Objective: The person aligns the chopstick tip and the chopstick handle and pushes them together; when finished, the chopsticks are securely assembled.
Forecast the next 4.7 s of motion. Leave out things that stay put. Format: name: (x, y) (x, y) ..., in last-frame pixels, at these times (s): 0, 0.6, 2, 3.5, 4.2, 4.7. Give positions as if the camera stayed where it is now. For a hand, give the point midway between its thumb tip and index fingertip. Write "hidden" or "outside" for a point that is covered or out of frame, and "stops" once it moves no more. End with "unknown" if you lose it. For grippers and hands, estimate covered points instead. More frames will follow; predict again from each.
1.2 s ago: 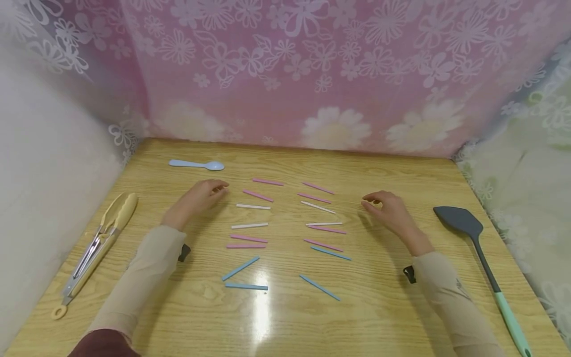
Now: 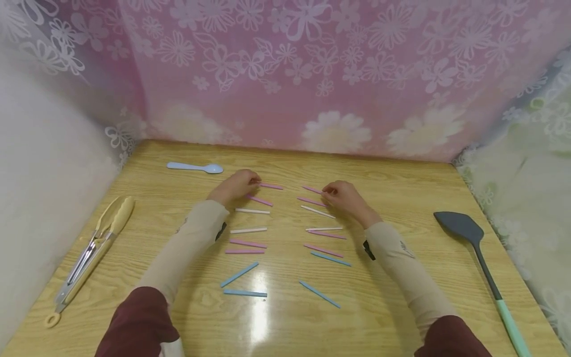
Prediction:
pink chopstick handle: (267, 186) (267, 187) (276, 188) (276, 190) (278, 189) (275, 186)
pink chopstick tip: (318, 191) (317, 193) (310, 193) (304, 193) (305, 192) (303, 188)
left hand: (266, 183) (269, 187) (276, 190) (280, 191) (281, 190) (279, 186)
right hand: (328, 193) (324, 195) (319, 195) (313, 195) (313, 194) (312, 190)

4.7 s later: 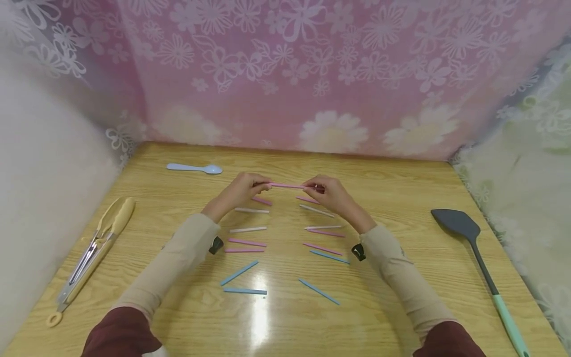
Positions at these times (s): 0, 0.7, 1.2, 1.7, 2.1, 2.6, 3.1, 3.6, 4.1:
left hand: (278, 185) (271, 185) (270, 188) (269, 190) (269, 191) (269, 191) (265, 186) (262, 195) (262, 199)
right hand: (310, 189) (315, 190) (311, 192) (309, 193) (310, 194) (309, 194) (313, 192) (318, 200) (318, 202)

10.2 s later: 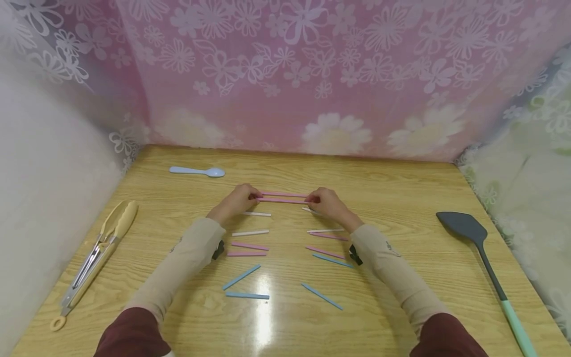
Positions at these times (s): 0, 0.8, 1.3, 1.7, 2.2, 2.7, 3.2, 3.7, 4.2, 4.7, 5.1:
white chopstick handle: (255, 214) (255, 214) (255, 214) (255, 214) (255, 214) (255, 214) (255, 212) (263, 208) (267, 209) stops
white chopstick tip: (311, 211) (311, 211) (311, 211) (311, 211) (319, 214) (319, 214) (319, 214) (310, 212) (301, 213) stops
left hand: (267, 199) (267, 199) (264, 199) (260, 201) (259, 209) (260, 213) (260, 212) (269, 209) (271, 209) stops
right hand: (313, 204) (312, 203) (316, 201) (324, 203) (327, 212) (327, 215) (327, 214) (319, 211) (310, 212) stops

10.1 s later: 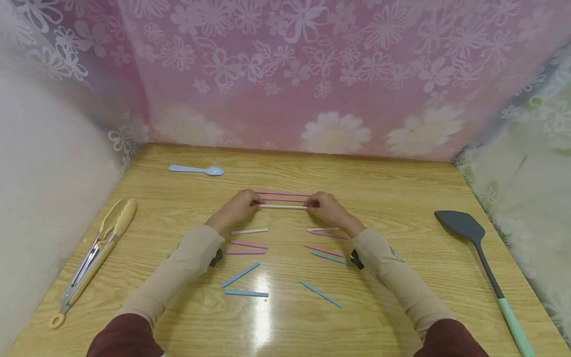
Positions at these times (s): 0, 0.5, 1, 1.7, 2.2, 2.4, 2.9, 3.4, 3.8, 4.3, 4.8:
white chopstick handle: (250, 231) (250, 231) (250, 231) (250, 231) (251, 231) (250, 231) (251, 231) (258, 228) (267, 227) stops
white chopstick tip: (325, 229) (325, 229) (325, 229) (325, 229) (325, 229) (325, 229) (325, 228) (313, 227) (302, 227) stops
left hand: (268, 206) (268, 206) (268, 205) (259, 214) (258, 231) (257, 232) (258, 232) (265, 229) (272, 227) stops
right hand: (312, 208) (311, 209) (310, 208) (325, 216) (332, 230) (332, 229) (332, 229) (320, 229) (313, 229) (312, 228) (308, 226)

